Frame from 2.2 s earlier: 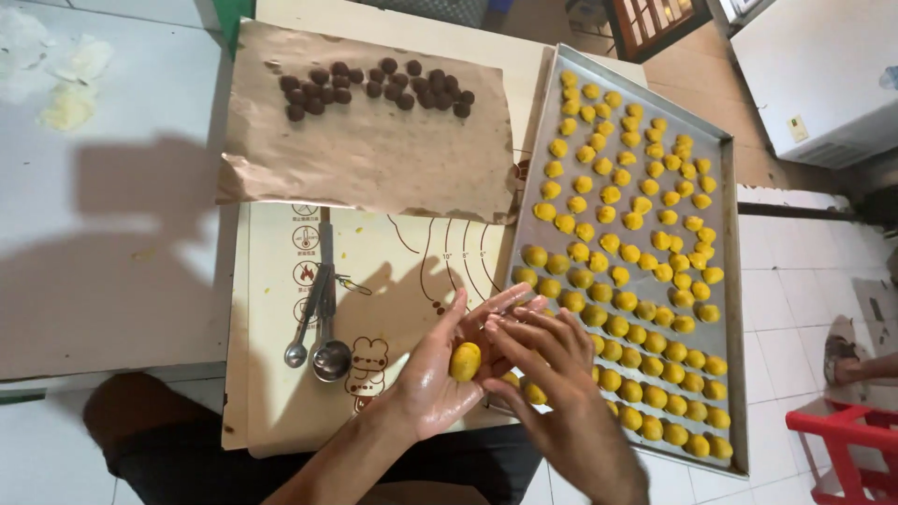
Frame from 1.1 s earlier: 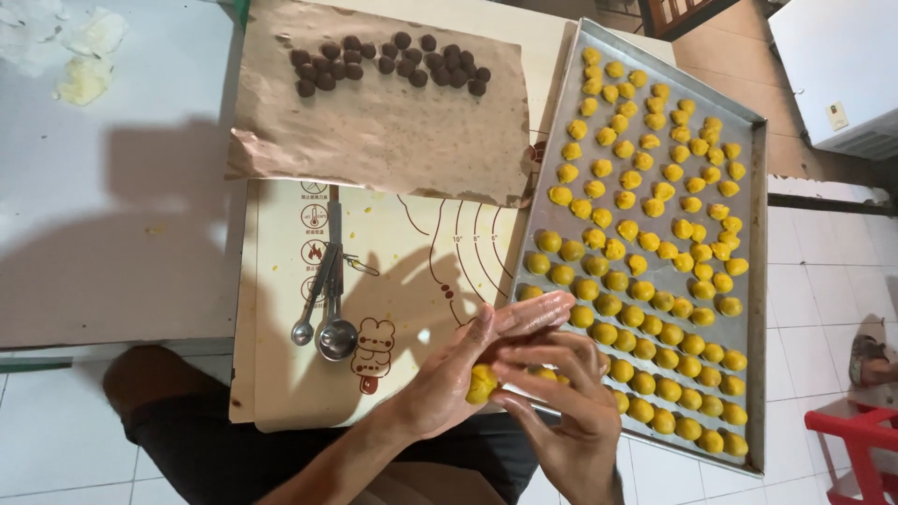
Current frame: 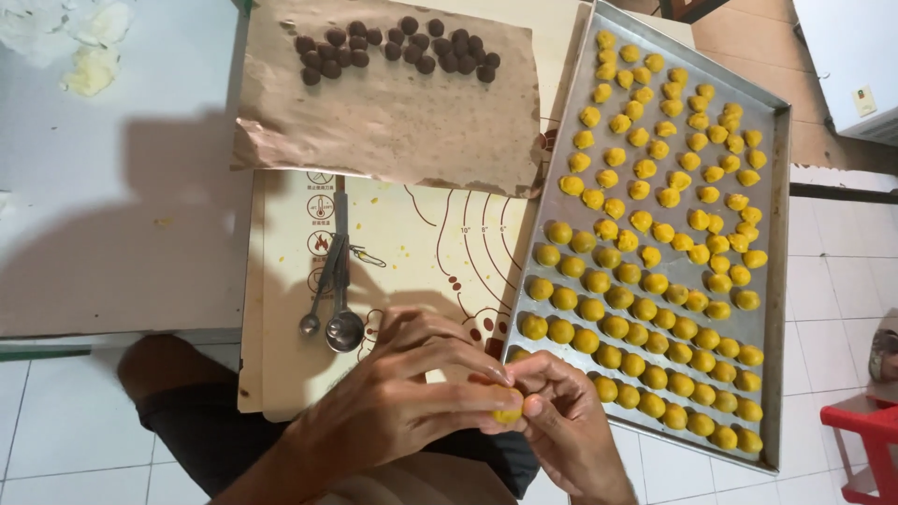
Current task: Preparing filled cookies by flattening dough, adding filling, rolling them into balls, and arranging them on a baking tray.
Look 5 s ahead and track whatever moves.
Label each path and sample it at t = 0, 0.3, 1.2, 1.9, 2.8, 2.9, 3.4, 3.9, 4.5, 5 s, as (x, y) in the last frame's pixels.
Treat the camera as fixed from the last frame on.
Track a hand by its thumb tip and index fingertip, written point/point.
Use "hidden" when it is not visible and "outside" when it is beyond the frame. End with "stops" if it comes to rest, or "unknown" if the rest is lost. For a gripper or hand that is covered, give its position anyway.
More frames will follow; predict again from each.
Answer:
smooth yellow dough ball: (507, 407) (501, 416) (510, 400) (517, 406) (509, 397) (511, 399) (520, 413) (516, 410) (514, 414) (515, 425)
left hand: (491, 413)/(516, 394) (503, 427)/(505, 418) (507, 407)/(517, 378) (510, 421)/(523, 382) (500, 400)/(500, 400) (502, 400)/(498, 399) (520, 412)/(520, 390) (516, 407)/(524, 393) (510, 430)/(528, 389) (510, 409)/(532, 394)
right hand: (528, 402)/(501, 378) (518, 410)/(487, 375) (525, 401)/(508, 366) (531, 409)/(498, 364) (519, 423)/(509, 363) (519, 426)/(514, 365) (507, 444)/(523, 346) (502, 433)/(517, 347) (533, 423)/(504, 391) (535, 437)/(512, 393)

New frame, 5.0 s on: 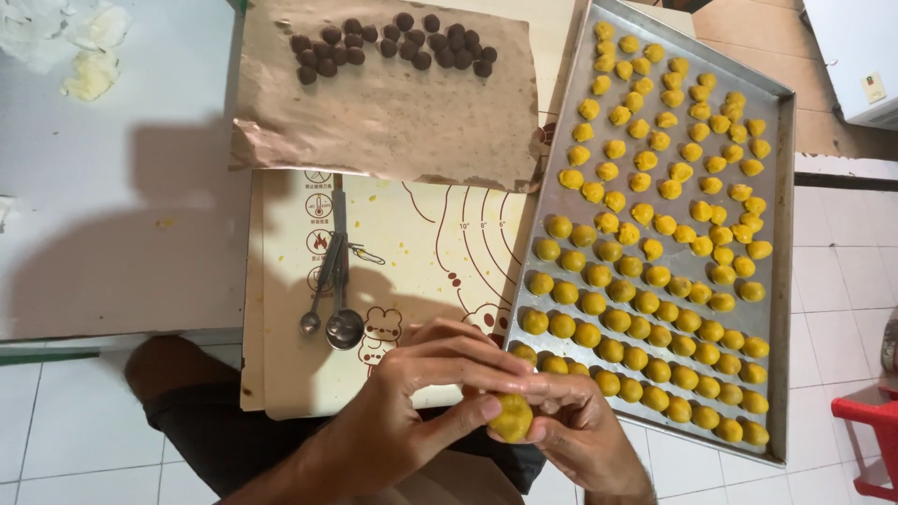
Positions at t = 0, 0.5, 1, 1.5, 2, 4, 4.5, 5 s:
smooth yellow dough ball: (511, 417) (503, 409) (494, 404) (489, 388) (494, 374) hidden (515, 322) (555, 348)
left hand: (504, 400)/(526, 385) (507, 443)/(534, 381) (509, 430)/(527, 366) (496, 407)/(516, 359) (407, 342)/(425, 280) (415, 281)/(478, 254) (483, 332)/(482, 282) (532, 362)/(560, 319)
right hand: (532, 429)/(509, 385) (528, 429)/(492, 386) (509, 423)/(481, 360) (519, 390)/(492, 347) (506, 346)/(469, 347) (435, 340)/(424, 279) (540, 272)/(497, 266) (573, 295)/(512, 281)

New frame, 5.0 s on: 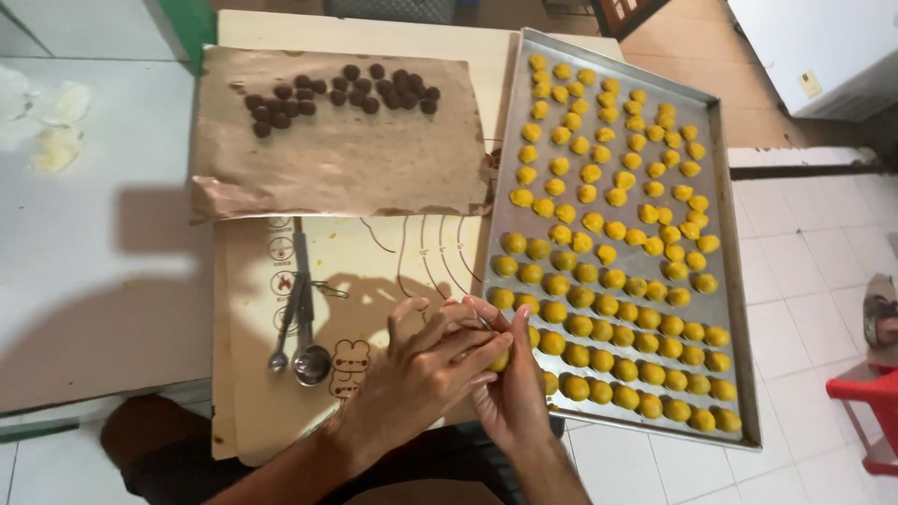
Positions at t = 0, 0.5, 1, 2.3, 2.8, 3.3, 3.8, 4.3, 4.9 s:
smooth yellow dough ball: (498, 358) hidden hidden (692, 308) stops
left hand: (491, 375)/(508, 331) (572, 353)/(596, 346) (709, 323)/(730, 298) (669, 276)/(675, 256) (660, 270)/(670, 259) (650, 263)/(668, 252) (455, 207)/(455, 189) (316, 156)/(306, 139) (275, 149)/(259, 134)
right hand: (523, 307)/(467, 300) (599, 331)/(540, 320) (716, 437)/(679, 407) (744, 338)/(752, 323) (695, 314)/(710, 301) (705, 283)/(720, 271) (697, 261)/(718, 247) (579, 384)/(578, 351) (577, 316)/(575, 301)

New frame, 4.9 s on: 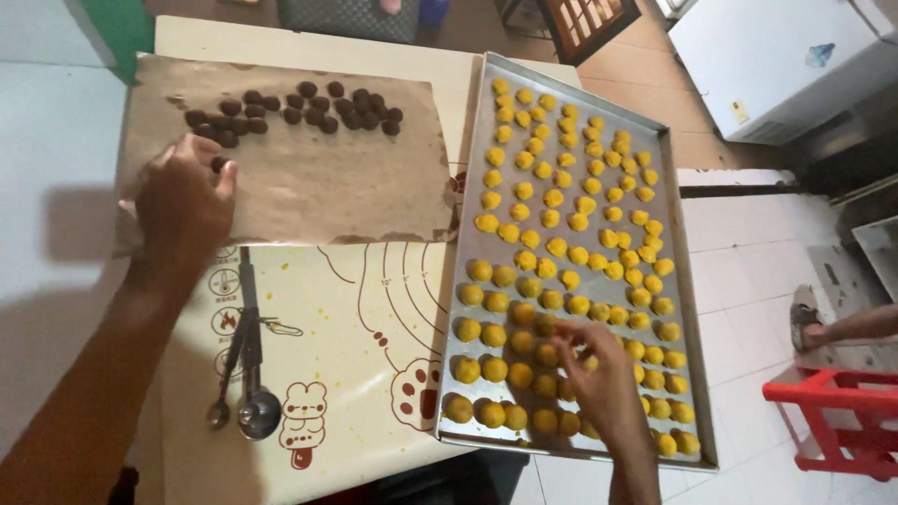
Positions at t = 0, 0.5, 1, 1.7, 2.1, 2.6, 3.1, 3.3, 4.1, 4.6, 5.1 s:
yellow dough piece: (546, 268) (546, 265) (525, 295) (350, 391) (362, 396) (357, 404) (334, 404) (329, 404) (346, 387) (340, 380) (340, 397)
dark brown filling ball: (220, 166) (355, 351) hidden hidden (342, 369) (347, 377) (385, 339) stops
left hand: (233, 174)/(215, 159) (348, 328)/(383, 323) (359, 362)/(390, 341) (316, 364)/(356, 343) (337, 339)/(378, 317) (336, 344)/(392, 324) (300, 350)/(356, 322) (285, 350)/(351, 318) (283, 352)/(364, 311) (259, 332)/(356, 285) (250, 352)/(356, 298)
right hand: (553, 348)/(551, 332) (534, 272)/(550, 265) (535, 303)/(528, 286) (348, 397)/(348, 385) (359, 402)/(357, 385) (358, 385)/(354, 347) (390, 347)/(387, 321) (396, 353)/(388, 322) (356, 407)/(347, 377) (349, 437)/(331, 398) (344, 473)/(338, 422)

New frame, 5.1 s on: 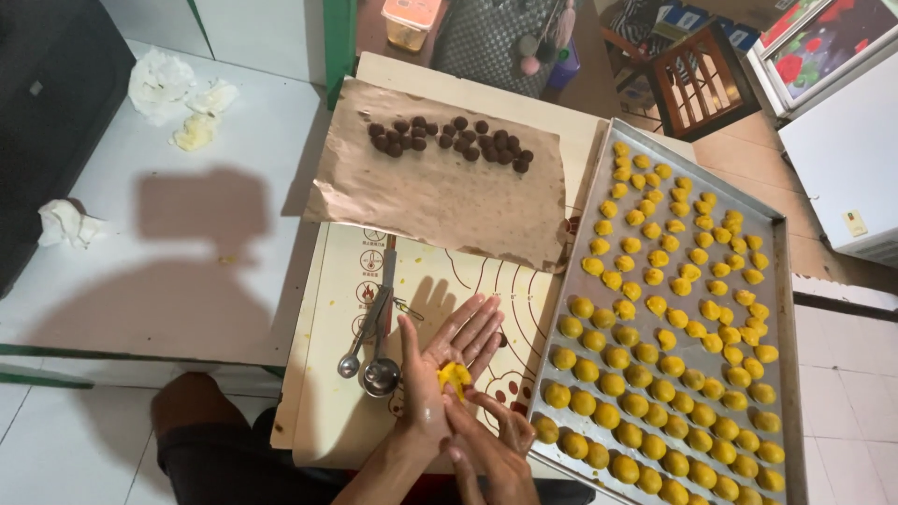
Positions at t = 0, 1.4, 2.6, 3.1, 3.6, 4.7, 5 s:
yellow dough piece: (453, 379) (459, 395) (453, 389) (452, 399) (459, 395) stops
left hand: (393, 319)/(479, 299) (404, 320)/(495, 309) (398, 315)/(497, 301) (399, 322)/(501, 313) (459, 334)/(498, 311) (464, 353)/(489, 306) (470, 352)/(496, 307)
right hand: (445, 447)/(445, 401) (469, 431)/(454, 394) (486, 435)/(482, 385) (469, 440)/(468, 383) (464, 443)/(467, 384) (466, 452)/(474, 393) (463, 451)/(479, 386)

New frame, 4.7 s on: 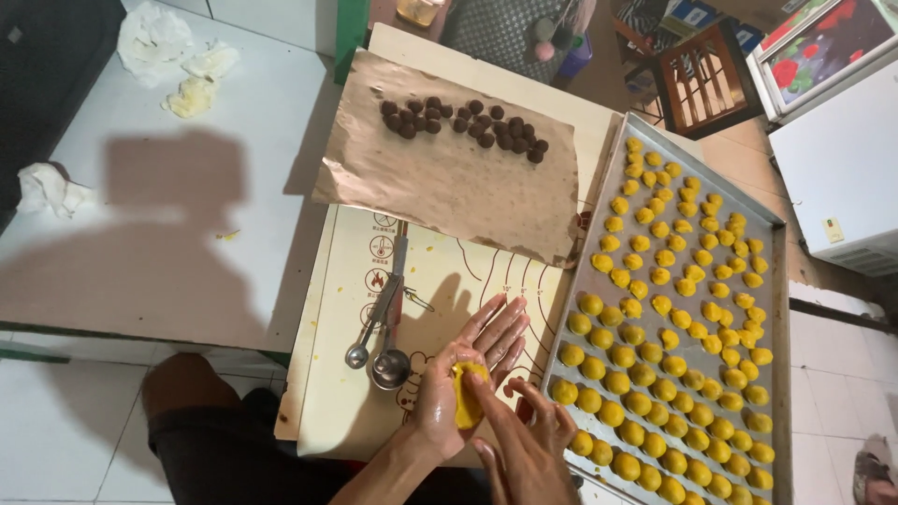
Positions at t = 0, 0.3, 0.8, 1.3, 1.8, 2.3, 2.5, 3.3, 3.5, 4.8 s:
yellow dough piece: (469, 393) (474, 393) (446, 371) (445, 377) (450, 384) (452, 391) (446, 391) (455, 388) (458, 395) (464, 401)
dark brown filling ball: hidden hidden (506, 332) (488, 345) (463, 363) (457, 381) (450, 379) (456, 375) (459, 383) (468, 394)
left hand: (477, 344)/(503, 297) (484, 344)/(510, 297) (450, 321)/(477, 274) (451, 331)/(482, 280) (453, 326)/(494, 286) (449, 320)/(497, 289) (435, 313)/(497, 290) (437, 309)/(495, 293) (436, 319)/(490, 306) (453, 326)/(513, 315)
right hand: (472, 443)/(484, 384) (469, 441)/(489, 378) (531, 371)/(530, 334) (512, 353)/(511, 319) (455, 400)/(460, 366) (479, 392)/(475, 362) (494, 401)/(471, 375) (489, 432)/(472, 407) (461, 446)/(466, 409) (476, 443)/(491, 396)

